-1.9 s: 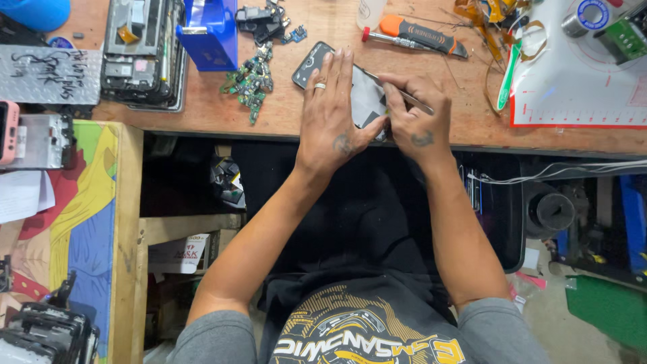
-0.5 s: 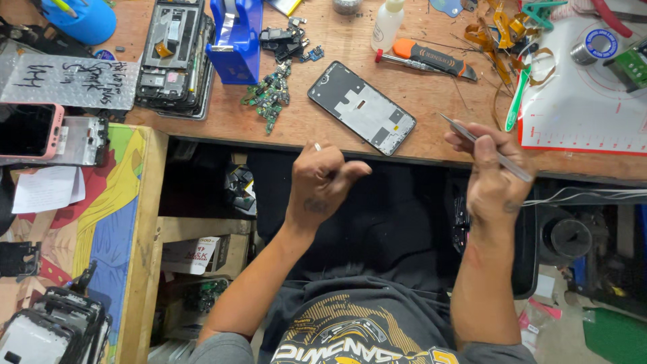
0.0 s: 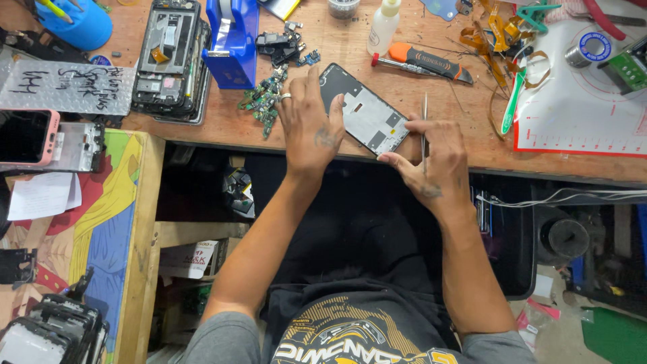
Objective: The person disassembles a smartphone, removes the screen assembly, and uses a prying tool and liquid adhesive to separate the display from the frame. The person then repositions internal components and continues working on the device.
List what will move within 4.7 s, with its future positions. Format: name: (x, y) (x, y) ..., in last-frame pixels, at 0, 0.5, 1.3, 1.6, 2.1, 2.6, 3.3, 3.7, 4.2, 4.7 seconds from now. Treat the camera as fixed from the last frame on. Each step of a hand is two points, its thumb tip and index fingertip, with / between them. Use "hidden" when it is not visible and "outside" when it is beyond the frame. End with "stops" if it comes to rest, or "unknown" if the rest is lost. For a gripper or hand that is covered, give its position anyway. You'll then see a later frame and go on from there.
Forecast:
black and silver phone midframe: (362, 109) (383, 103) (304, 39) (280, 43) (294, 57) (357, 110) (370, 110) (354, 101) (260, 117) outside
metal tweezers: (425, 136) (473, 149) (431, 126) (405, 147) (362, 185) (438, 99) (422, 98) (408, 102) (310, 130) outside
left hand: (341, 99)/(313, 66) (335, 96)/(328, 86) (272, 79)/(266, 83) (242, 93)/(238, 99) (250, 94)/(243, 89) (312, 103)/(317, 92) (302, 103)/(322, 89) (358, 127)/(356, 114) (257, 164)/(261, 143) (214, 179)/(222, 161)
right hand: (386, 158)/(411, 127) (440, 115)/(457, 119) (404, 144)/(414, 121) (382, 150)/(382, 140) (338, 191)/(330, 183) (395, 146)/(429, 86) (379, 145)/(408, 93) (356, 141)/(394, 98) (285, 181)/(293, 134) outside

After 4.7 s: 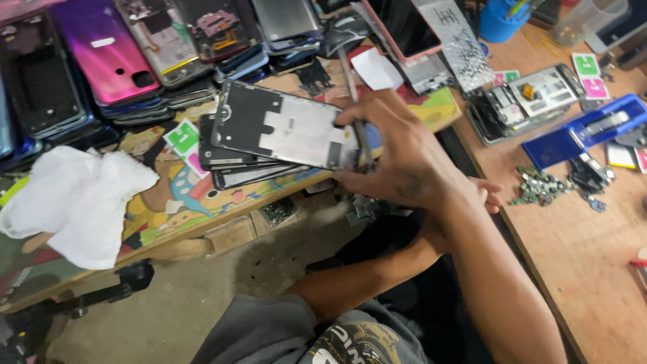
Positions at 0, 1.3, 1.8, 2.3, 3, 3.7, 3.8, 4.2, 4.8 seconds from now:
black and silver phone midframe: (288, 127) (324, 131) (324, 131) hidden hidden hidden hidden hidden hidden
phone screen assembly with orange flex cable: (536, 94) (583, 102) (644, 132) (625, 317) (630, 312) outside outside outside outside
metal tweezers: (355, 106) outside outside outside outside outside outside outside outside
left hand: (482, 191)/(496, 188) (597, 134)/(594, 93) outside (608, 322)/outside outside outside outside outside outside
right hand: (342, 177)/(343, 119) outside outside outside outside outside outside outside outside

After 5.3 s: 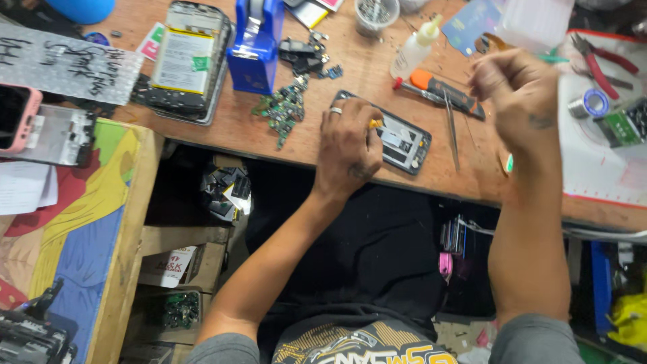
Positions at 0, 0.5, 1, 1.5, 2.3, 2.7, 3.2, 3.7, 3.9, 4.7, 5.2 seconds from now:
left hand: (372, 136)/(376, 120) (378, 138)/(379, 124) (377, 137)/(379, 124) (378, 136)/(379, 124) (371, 134)/(379, 125) (369, 123)/(367, 108) (372, 122)/(377, 106) (373, 124)/(379, 106) (372, 122)/(377, 104) (373, 127)/(378, 110) (386, 123)/(379, 105)
right hand: (487, 64)/(478, 71) (478, 121)/(463, 125) (486, 122)/(465, 126) (487, 109)/(462, 120) (424, 152)/(430, 136) (421, 163)/(419, 151) (415, 169)/(415, 152) (408, 170)/(409, 162) (409, 173)/(398, 163) (442, 144)/(441, 134) (426, 170)/(429, 159)

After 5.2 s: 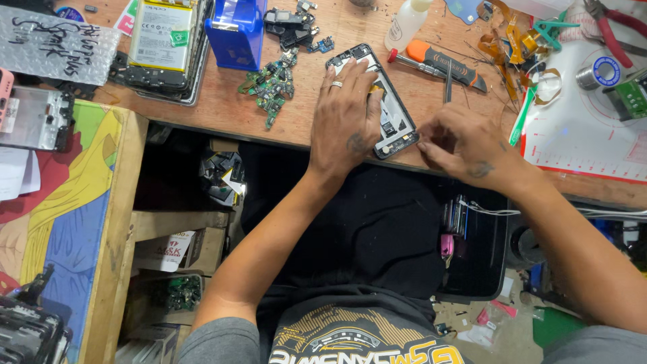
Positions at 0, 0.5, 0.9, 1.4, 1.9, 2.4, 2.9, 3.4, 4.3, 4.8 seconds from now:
metal tweezers: (448, 93) (451, 93) (475, 87) (468, 118) (477, 127) (471, 129) (461, 139) (470, 139) (442, 174) (414, 186)
left hand: (380, 95)/(373, 75) (414, 144)/(386, 75) (413, 135)/(385, 75) (408, 134)/(385, 79) (406, 133)/(385, 81) (405, 134)/(385, 81) (405, 133)/(385, 81) (404, 132)/(384, 79) (400, 134)/(383, 80) (395, 135)/(384, 86)
right hand: (425, 143)/(428, 132) (445, 111)/(451, 96) (475, 101)/(473, 85) (446, 125)/(454, 122) (446, 128)/(461, 124) (435, 132)/(447, 127) (429, 136)/(441, 134) (437, 136)/(437, 133) (421, 157)/(432, 155) (399, 168)/(409, 175)

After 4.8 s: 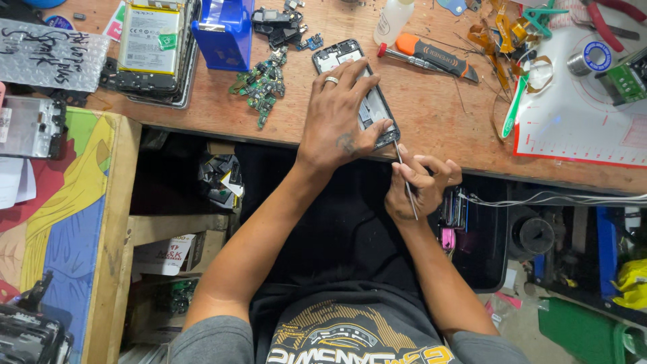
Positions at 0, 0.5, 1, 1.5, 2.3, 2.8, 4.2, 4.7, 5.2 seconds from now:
phone screen assembly with orange flex cable: (358, 96) (358, 96) (358, 96) (358, 96) (358, 96) (358, 96) (365, 90) (374, 79) (367, 77)
metal tweezers: (405, 180) (418, 181) (465, 163) (429, 111) (444, 89) stops
left hand: (388, 128)/(374, 78) (385, 111)/(381, 92) (385, 133)/(379, 126) (378, 138)/(370, 133) (378, 117)/(373, 116) (374, 113)/(371, 110) (317, 115)/(321, 103) (383, 114)/(340, 60) (338, 79)/(338, 62)
right hand: (394, 162)/(404, 168) (393, 158)/(405, 162) (423, 143)/(439, 139) (427, 113)/(417, 97) (394, 126)/(394, 112) (400, 118)/(399, 109) (372, 150)/(377, 130) (385, 142)/(401, 124) (389, 145)/(396, 122)

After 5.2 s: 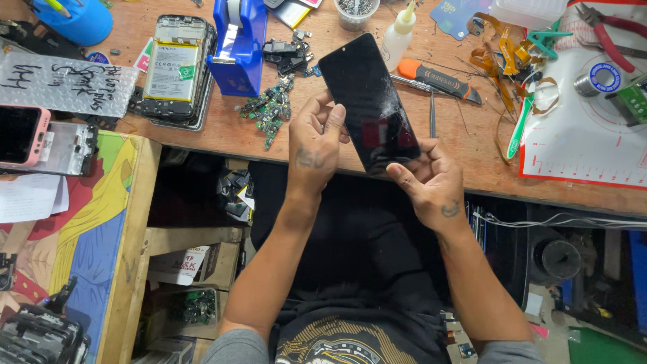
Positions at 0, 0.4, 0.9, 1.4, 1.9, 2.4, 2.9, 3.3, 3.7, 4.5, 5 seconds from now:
phone screen assembly with orange flex cable: (369, 104) (354, 129) (351, 125) (366, 130) (370, 132) (370, 133) (362, 127) (352, 129) stops
orange and black prying tool: (439, 81) (434, 82) (438, 86) (488, 80) (490, 85) (478, 105) (487, 102) (446, 99) (395, 101) stops
small squeeze bottle with needle tip: (396, 38) (396, 38) (396, 38) (396, 38) (396, 38) (396, 38) (396, 38) (396, 38) (396, 38) (446, 133) (447, 158)
left hand: (344, 106)/(345, 90) (336, 103)/(343, 92) (379, 130)/(348, 93) (392, 155)/(383, 97) (398, 158)/(390, 98) (402, 155)/(392, 96) (396, 152)/(388, 91) (388, 152)/(376, 97) stops
right hand: (392, 166)/(399, 145) (455, 102)/(457, 85) (447, 107)/(453, 92) (438, 101)/(464, 95) (437, 100)/(458, 96) (429, 108)/(465, 103) (443, 105)/(457, 92) (466, 85)/(529, 58) (429, 57)/(466, 21) (429, 146)/(452, 112) (433, 164)/(450, 138)

